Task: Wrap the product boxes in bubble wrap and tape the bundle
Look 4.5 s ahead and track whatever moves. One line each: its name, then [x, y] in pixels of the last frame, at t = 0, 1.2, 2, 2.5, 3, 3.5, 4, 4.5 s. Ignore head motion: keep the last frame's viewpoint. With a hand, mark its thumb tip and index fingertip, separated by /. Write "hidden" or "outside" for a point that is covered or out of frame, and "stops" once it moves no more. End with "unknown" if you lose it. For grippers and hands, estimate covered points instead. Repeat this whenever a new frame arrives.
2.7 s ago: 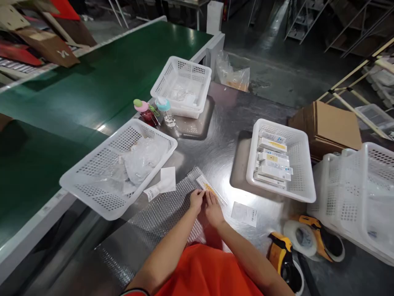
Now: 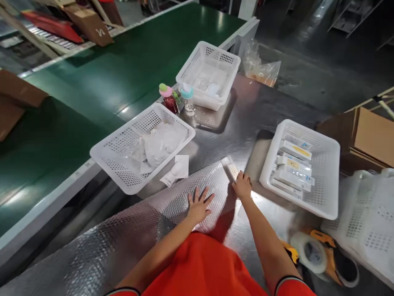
long bubble wrap sheet: [145, 226] [163, 210] [167, 211] [180, 211] [157, 211] stops
yellow and black tape dispenser: [291, 256] [291, 256] [288, 278] [290, 272] stops
black utility knife: outside outside outside [315, 295] outside [230, 186] [223, 177] [216, 171]
left hand: [211, 213]/[214, 195] [206, 200]/[210, 186] [206, 196]/[207, 181] [209, 197]/[211, 177] [212, 195]/[217, 172] [213, 194]/[215, 170] [213, 193]/[214, 169] [210, 191]/[214, 169]
right hand: [236, 182]/[242, 172] [241, 199]/[238, 186] [273, 273]/[283, 279] outside outside/[316, 287] [230, 196]/[228, 190] [225, 186]/[226, 181] [218, 179]/[219, 175]

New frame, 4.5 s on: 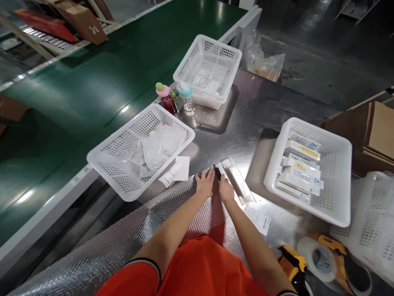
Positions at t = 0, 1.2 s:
long bubble wrap sheet: [154, 218] [160, 212]
black utility knife: [218, 173] [292, 239]
left hand: [212, 195]/[216, 172] [215, 203]/[219, 184]
right hand: [220, 182]/[221, 177] [244, 198]/[242, 187]

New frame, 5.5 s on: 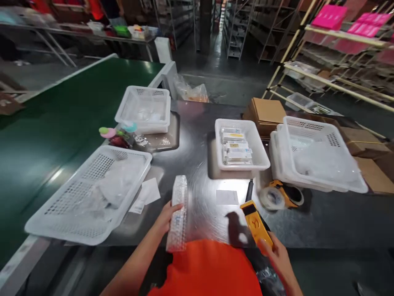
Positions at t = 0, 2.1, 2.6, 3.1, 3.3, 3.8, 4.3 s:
yellow and black tape dispenser: [257, 227] hidden hidden [217, 213] [217, 216] [214, 213] [210, 214]

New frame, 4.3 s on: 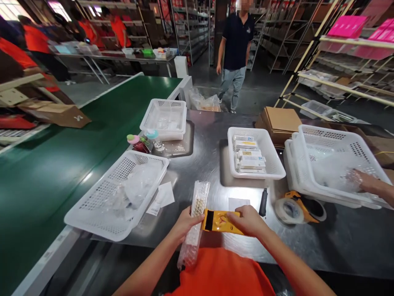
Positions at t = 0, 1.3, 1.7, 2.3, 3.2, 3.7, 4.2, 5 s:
long white and yellow product box bundle: [195, 224] [201, 212] [201, 216] [195, 225] [199, 224] [203, 225] [203, 224] [197, 227]
yellow and black tape dispenser: [224, 222] [282, 243] [272, 240] [255, 231] [247, 237] [246, 238] [240, 237] [228, 236]
left hand: [207, 215]/[204, 209] [204, 199]/[207, 200] [204, 204]/[205, 203] [203, 213]/[199, 209] [212, 212]/[208, 204] [209, 207]/[210, 203] [208, 210]/[207, 203] [205, 214]/[209, 207]
right hand: [227, 213]/[239, 225] [284, 253]/[286, 263] [274, 252]/[274, 254] [261, 239]/[257, 243] [267, 236]/[258, 245] [264, 238]/[259, 248] unknown

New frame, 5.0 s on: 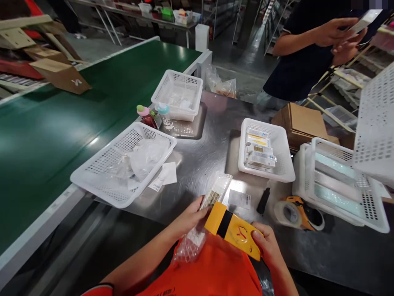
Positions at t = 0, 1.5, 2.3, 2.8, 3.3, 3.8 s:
long white and yellow product box bundle: [203, 215] [199, 216] [206, 216] [201, 212] [206, 213] [198, 205]
yellow and black tape dispenser: [233, 230] [243, 228] [236, 229] [238, 226] [238, 227] [268, 219]
left hand: [214, 205]/[216, 197] [194, 198]/[209, 207] [214, 218]/[213, 206] [210, 206]/[207, 199] [215, 208]/[211, 201] [199, 194]/[201, 191]
right hand: [253, 230]/[253, 243] [259, 228]/[257, 234] [250, 227]/[253, 235] [250, 225]/[256, 234] [244, 223]/[257, 238] [267, 220]/[276, 230]

